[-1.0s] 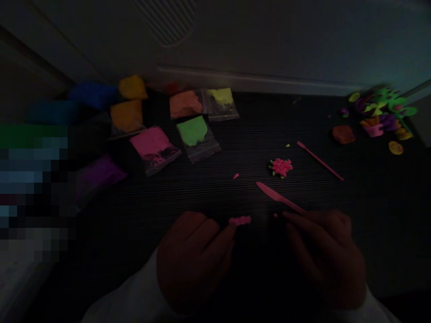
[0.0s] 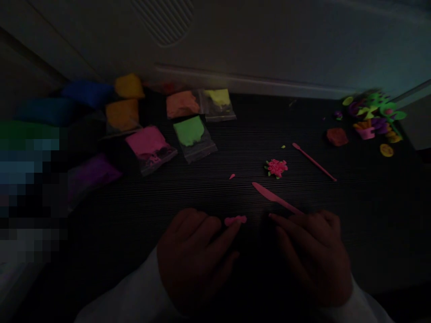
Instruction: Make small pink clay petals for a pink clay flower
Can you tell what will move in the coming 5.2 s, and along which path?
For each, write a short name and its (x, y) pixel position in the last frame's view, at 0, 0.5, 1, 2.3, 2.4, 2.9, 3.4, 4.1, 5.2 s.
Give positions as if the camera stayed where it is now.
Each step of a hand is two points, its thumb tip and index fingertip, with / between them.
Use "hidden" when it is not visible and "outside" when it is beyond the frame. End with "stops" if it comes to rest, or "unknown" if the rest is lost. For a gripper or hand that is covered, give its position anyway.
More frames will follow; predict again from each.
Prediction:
left hand: (233, 250)/(243, 223) (222, 242)/(227, 226) (222, 235)/(226, 225) (211, 203)/(215, 197) (211, 203)/(215, 198) (210, 204)/(214, 198) (210, 202)/(214, 196) (224, 171)/(227, 171) (228, 174)/(230, 173)
right hand: (282, 234)/(274, 218) (286, 232)/(280, 215) (281, 223)/(275, 214) (287, 247)/(277, 226) (286, 246)/(276, 225) (283, 246)/(273, 223) (282, 248)/(272, 224) (284, 242)/(272, 222) (288, 244)/(276, 226)

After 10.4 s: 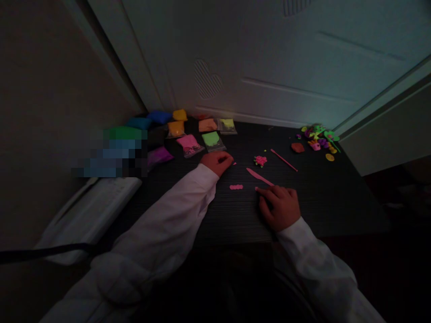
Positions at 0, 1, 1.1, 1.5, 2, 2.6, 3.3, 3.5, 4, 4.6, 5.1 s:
pink plastic clay knife: (261, 178) (261, 178) (261, 178) (261, 178) (261, 178) (261, 178) (261, 178) (261, 178) (261, 178) (269, 178) (269, 179)
left hand: (233, 159)/(233, 161) (233, 159)/(233, 161) (233, 159)/(233, 161) (233, 159)/(233, 161) (233, 159)/(233, 161) (233, 159)/(233, 162) (233, 160)/(233, 162) (232, 159)/(232, 162) (231, 162)/(231, 158) (232, 169)/(231, 159) (234, 163)/(233, 161)
right hand: (263, 199)/(258, 189) (259, 200)/(255, 189) (260, 200)/(256, 188) (261, 200)/(258, 188) (261, 200)/(257, 189) (260, 201)/(256, 188) (261, 200)/(257, 188) (260, 201)/(255, 188) (266, 194)/(260, 185) (280, 191)/(273, 185) (281, 191)/(275, 185)

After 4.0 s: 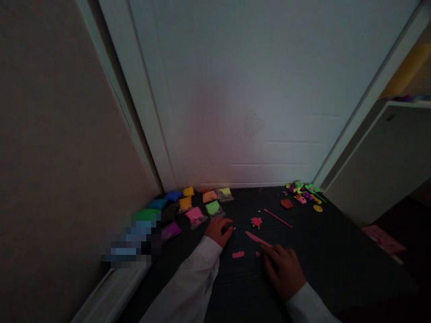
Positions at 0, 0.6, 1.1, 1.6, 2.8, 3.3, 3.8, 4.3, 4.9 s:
left hand: (233, 227)/(233, 222) (235, 233)/(233, 223) (236, 227)/(235, 225) (235, 227)/(234, 225) (237, 230)/(235, 226) (238, 230)/(236, 229) (237, 229)/(238, 224) (239, 230)/(238, 231) (240, 235)/(239, 233)
right hand: (269, 257)/(262, 247) (280, 251)/(273, 245) (281, 251)/(275, 245) (278, 250)/(274, 246) (266, 249)/(265, 247) (264, 242)/(262, 239) (263, 242)/(263, 240) (268, 241)/(264, 238) (270, 243)/(264, 239)

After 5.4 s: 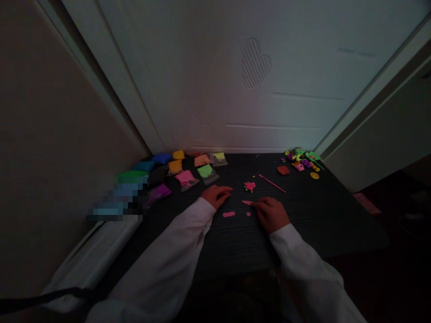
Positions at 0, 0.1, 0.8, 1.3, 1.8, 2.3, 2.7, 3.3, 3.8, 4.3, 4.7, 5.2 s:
right hand: (258, 210)/(251, 204) (258, 210)/(251, 204) (257, 205)/(253, 204) (257, 205)/(252, 204) (259, 207)/(253, 202) (256, 203)/(252, 201) (255, 204)/(251, 201) (256, 204)/(251, 201) (255, 204)/(250, 202) (255, 202)/(249, 202) (257, 202)/(252, 202) (259, 201)/(255, 200)

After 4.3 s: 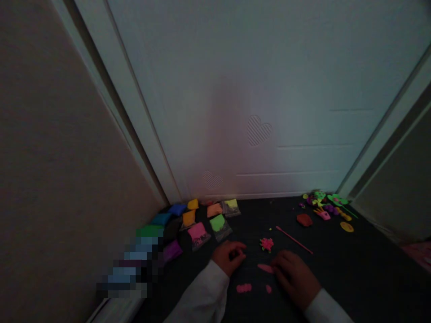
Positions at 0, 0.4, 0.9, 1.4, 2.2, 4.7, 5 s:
left hand: (244, 258)/(246, 250) (247, 255)/(242, 256) (244, 249)/(240, 248) (245, 252)/(242, 243) (242, 250)/(240, 241) unknown
right hand: (278, 270)/(272, 270) (281, 270)/(275, 268) (284, 269)/(279, 267) (283, 268)/(278, 266) (282, 267)/(278, 263) stops

